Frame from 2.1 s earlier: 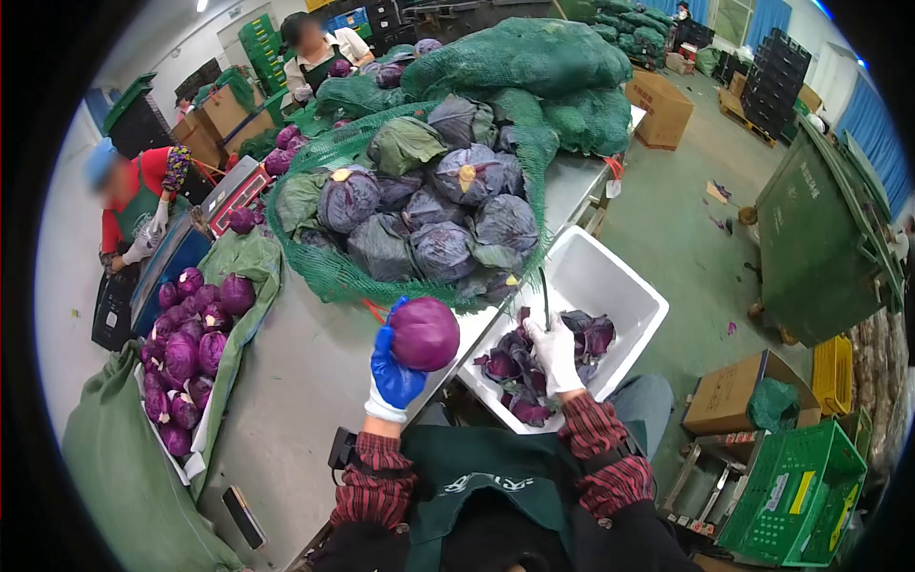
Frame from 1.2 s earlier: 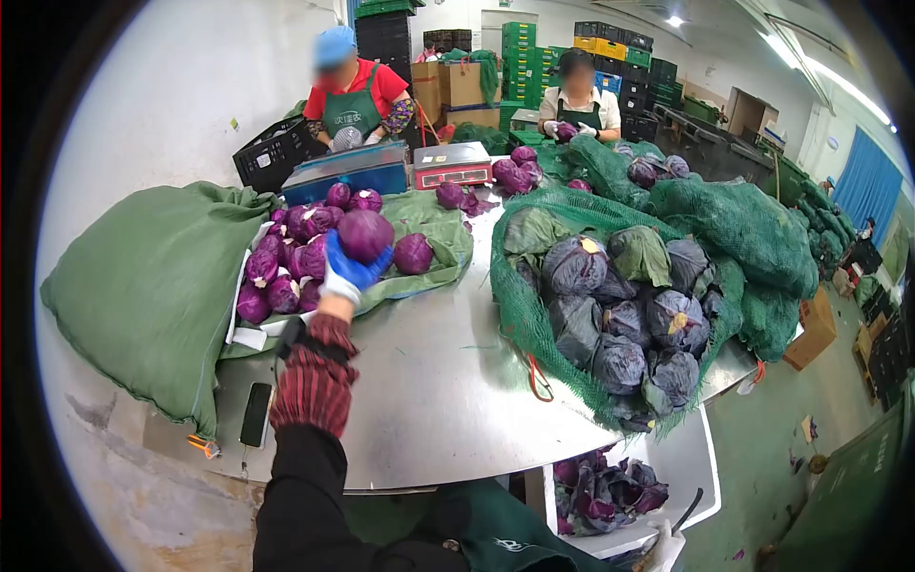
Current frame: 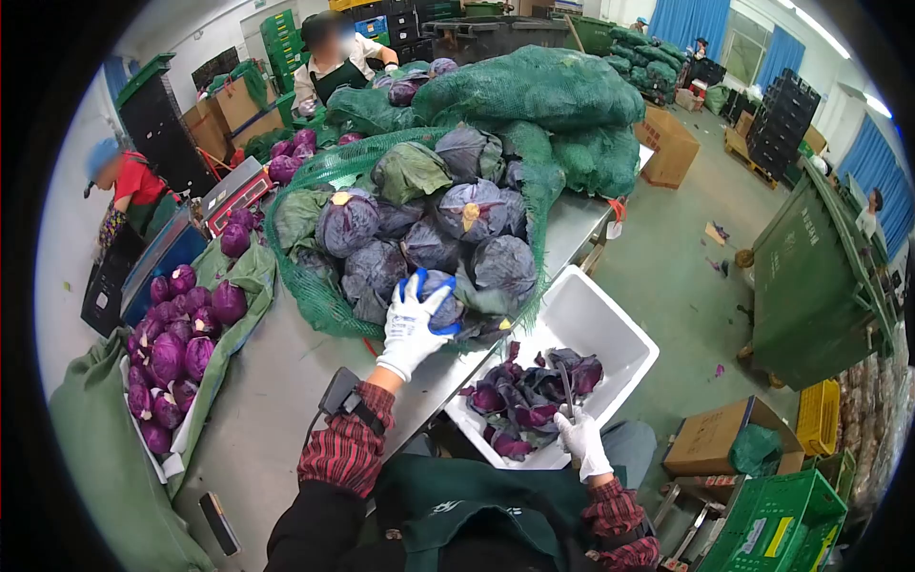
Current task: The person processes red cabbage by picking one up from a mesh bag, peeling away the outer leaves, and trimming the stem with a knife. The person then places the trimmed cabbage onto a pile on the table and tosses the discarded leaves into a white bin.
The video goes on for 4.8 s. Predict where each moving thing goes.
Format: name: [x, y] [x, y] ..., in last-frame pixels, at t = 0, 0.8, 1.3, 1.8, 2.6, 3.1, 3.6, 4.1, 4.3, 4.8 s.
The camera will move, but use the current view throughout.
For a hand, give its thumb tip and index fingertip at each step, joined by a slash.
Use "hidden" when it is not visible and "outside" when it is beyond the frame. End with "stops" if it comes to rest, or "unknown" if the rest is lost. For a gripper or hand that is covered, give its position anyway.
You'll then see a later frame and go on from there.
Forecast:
curved knife: [566, 389] [483, 384] [478, 376] [474, 369] [539, 333] [470, 315] [525, 328] [577, 342] [506, 360] [487, 337]
red cabbage: [430, 299] [446, 369] [449, 372] [445, 375] [442, 357] [440, 357] [452, 362] [419, 369] [433, 367] [436, 369]
left hand: [452, 329]/[447, 280] [461, 389]/[445, 339] [466, 378]/[451, 342] [451, 379]/[439, 345] [448, 361]/[442, 328] [456, 357]/[454, 330] [463, 379]/[462, 348] [416, 365]/[408, 337] [434, 354]/[426, 333] [431, 363]/[427, 335]
right hand: [554, 417]/[560, 411] [487, 404]/[496, 386] [473, 400]/[479, 394] [472, 391]/[475, 394] [512, 346]/[528, 327] [464, 347]/[467, 345] [509, 345]/[501, 354] [556, 356]/[565, 359] [500, 374]/[509, 360] [486, 353]/[492, 355]

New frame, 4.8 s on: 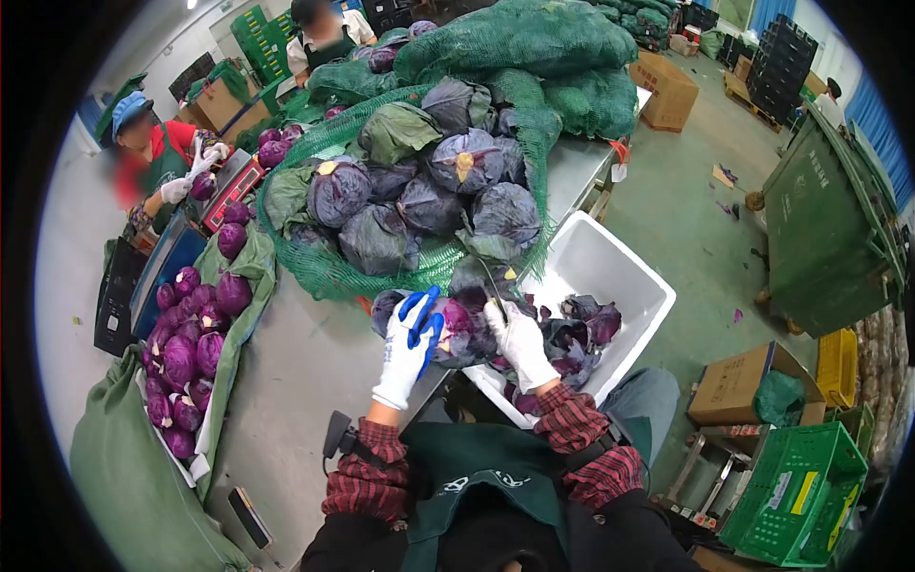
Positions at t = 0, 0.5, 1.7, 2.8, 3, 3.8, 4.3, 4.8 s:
curved knife: [495, 290] [509, 317] [501, 291] [497, 316] [519, 285] [491, 298] [543, 287] [512, 284]
red cabbage: [445, 329] [438, 322] [442, 323] [472, 313] [467, 317] [467, 335] [466, 334] [440, 332]
left hand: [437, 322]/[430, 293] [430, 310]/[417, 290] [436, 316]/[428, 292] [461, 296]/[460, 283] [463, 295]/[465, 281] [488, 365]/[468, 302] [476, 354]/[456, 287] [416, 322]/[462, 308]
right hand: [494, 306]/[502, 309] [513, 331]/[518, 315] [484, 309]/[484, 322] [486, 329]/[511, 311] [519, 303]/[523, 308] [493, 331]/[497, 322] [523, 308]/[526, 307] [486, 313]/[486, 305]

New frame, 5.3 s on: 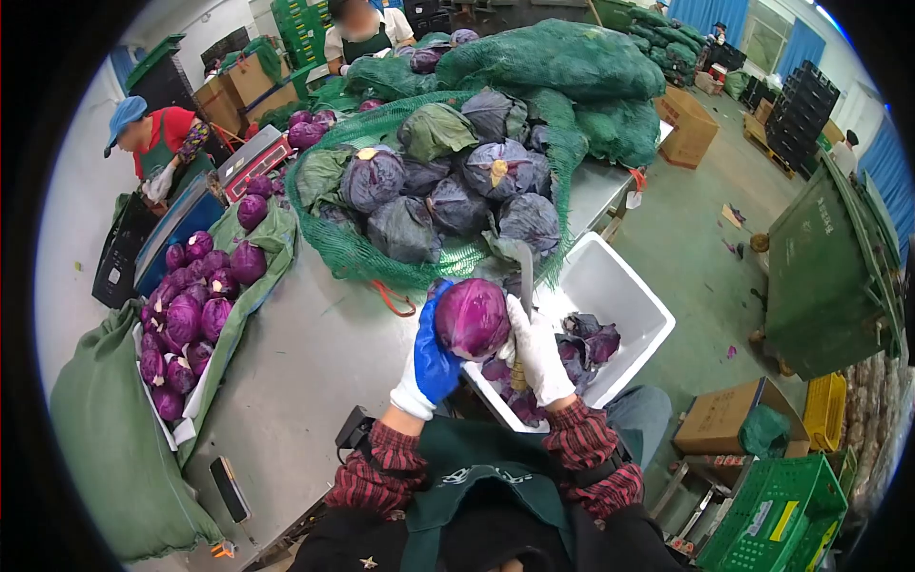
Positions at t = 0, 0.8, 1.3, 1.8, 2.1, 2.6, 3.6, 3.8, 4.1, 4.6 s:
curved knife: [525, 280] [566, 316] [580, 377] [575, 322] [589, 323] [612, 286] [528, 277] [529, 294] [534, 321] [536, 304]
red cabbage: [473, 319] [337, 298] [184, 269] hidden hidden hidden hidden hidden hidden hidden
red cabbage: [528, 226] [528, 226] [528, 226] [528, 226] [528, 226] [532, 225] [478, 303] [479, 305] [500, 307] [507, 305]
loose cabbage leaf: [447, 305] [447, 305] [447, 305] [447, 305] [516, 326] hidden hidden hidden hidden hidden
left hand: [460, 330]/[460, 292] [289, 294]/[322, 273] [167, 278]/[177, 269] [482, 263]/[484, 231] [505, 332]/[513, 307] [549, 241]/[546, 205] [487, 317]/[467, 266] [486, 313]/[469, 266] [514, 321]/[502, 267] [527, 325]/[522, 272]
right hand: [505, 303]/[501, 320] [550, 344]/[548, 341] [572, 362]/[568, 356] [562, 342]/[561, 343] [575, 342]/[573, 347] [596, 305]/[590, 309] [507, 302]/[513, 280] [530, 305]/[541, 288] [538, 329]/[539, 332] [536, 328]/[538, 329]

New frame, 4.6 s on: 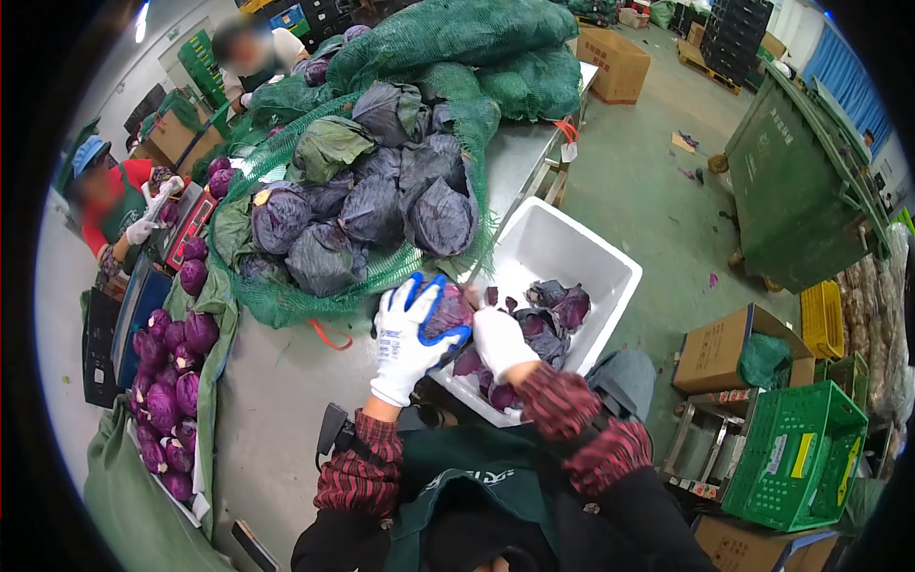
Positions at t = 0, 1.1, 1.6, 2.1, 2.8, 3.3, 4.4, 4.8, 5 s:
curved knife: [473, 300] [513, 312] [486, 299] [457, 284] [423, 311] [454, 292] [455, 357] [472, 356] [436, 327]
red cabbage: [437, 313] [388, 336] [400, 335] [390, 342] [388, 349] [387, 354] [390, 333] stops
loose cabbage leaf: hidden [328, 332] [296, 348] stops
left hand: [459, 333]/[438, 279] [361, 339]/[347, 322] [399, 333]/[373, 307] [377, 350]/[358, 323] [363, 369]/[348, 337] [388, 372]/[371, 332] [378, 322]/[357, 303] [377, 316]/[362, 297] [386, 327]/[365, 299]
right hand: [479, 326]/[483, 326] [507, 311]/[522, 308] [430, 344]/[431, 323] [443, 312]/[444, 325] [409, 343]/[419, 346] [443, 323]/[446, 331] [453, 365]/[458, 331] [472, 363]/[474, 337] [440, 353]/[452, 321]

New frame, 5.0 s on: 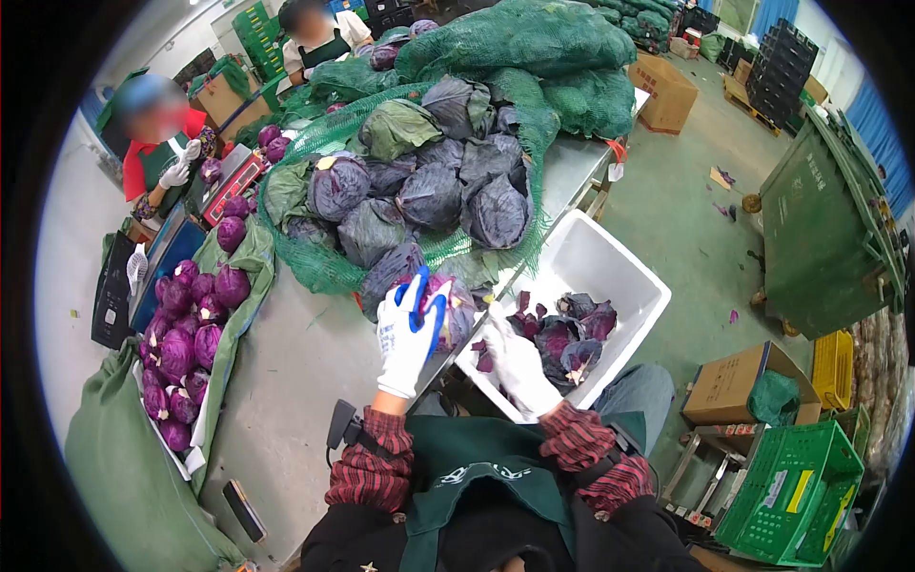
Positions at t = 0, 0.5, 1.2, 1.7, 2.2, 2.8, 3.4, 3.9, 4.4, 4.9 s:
curved knife: [483, 312] hidden hidden [526, 289] [501, 285] [490, 278] [579, 282] [471, 278] [491, 311] [518, 301]
red cabbage: [437, 313] [419, 321] [437, 327] [427, 325] [457, 302] [447, 308] [441, 314] [458, 321] [463, 323] [455, 324]
left hand: [437, 303]/[421, 273] [401, 322]/[387, 299] [443, 330]/[421, 294] [410, 314]/[400, 290] [464, 304]/[443, 267] [450, 304]/[428, 267] [431, 312]/[417, 275] [485, 351]/[462, 285] [484, 348]/[453, 287] [466, 337]/[434, 284]
right hand: [484, 336]/[498, 308] [533, 295]/[542, 300] [470, 305]/[478, 301] [504, 308]/[519, 310] [481, 316]/[487, 312] [474, 309]/[481, 313] [551, 300]/[560, 296] [470, 312]/[482, 305] [487, 324]/[491, 318] [477, 323]/[489, 310]

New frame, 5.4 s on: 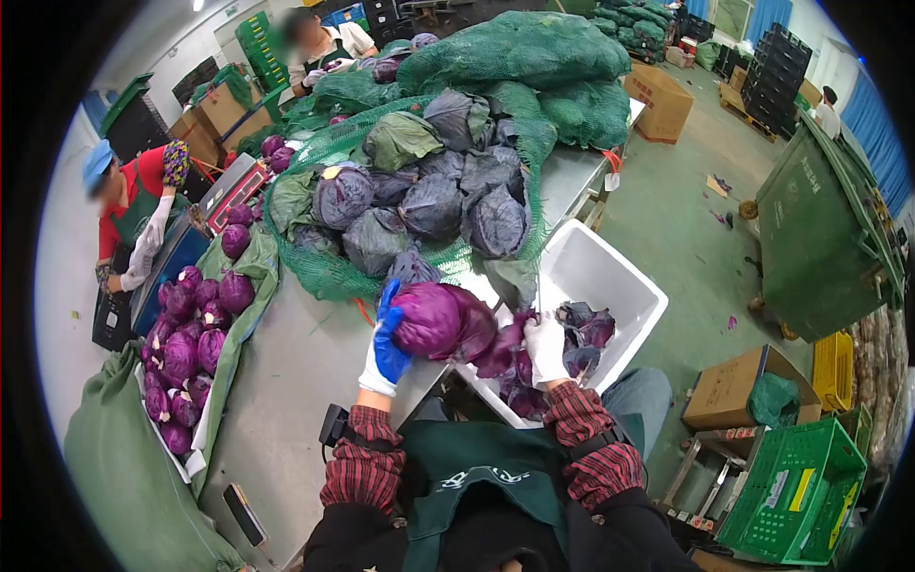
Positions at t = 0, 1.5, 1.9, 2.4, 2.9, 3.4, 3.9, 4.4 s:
curved knife: [538, 300] hidden [578, 328] [585, 298] [548, 233] [455, 243] [512, 292] [512, 326]
red cabbage: [426, 320] [140, 328] [128, 337] hidden hidden hidden hidden hidden
red cabbage: [496, 223] [496, 223] [496, 223] [496, 223] [498, 244] [432, 304] [463, 326] [477, 320]
left hand: [392, 309]/[401, 282] [123, 350]/[131, 327] [136, 316]/[140, 301] [419, 214]/[428, 203] [508, 279]/[502, 243] [450, 327]/[425, 281] [468, 338]/[457, 295] [493, 321]/[473, 275]
right hand: [533, 317]/[535, 319] [575, 371]/[575, 369] [571, 351]/[570, 358] [576, 321]/[573, 332] [524, 262]/[552, 235] [441, 278]/[443, 257] [537, 302]/[548, 284] [520, 339]/[524, 338]

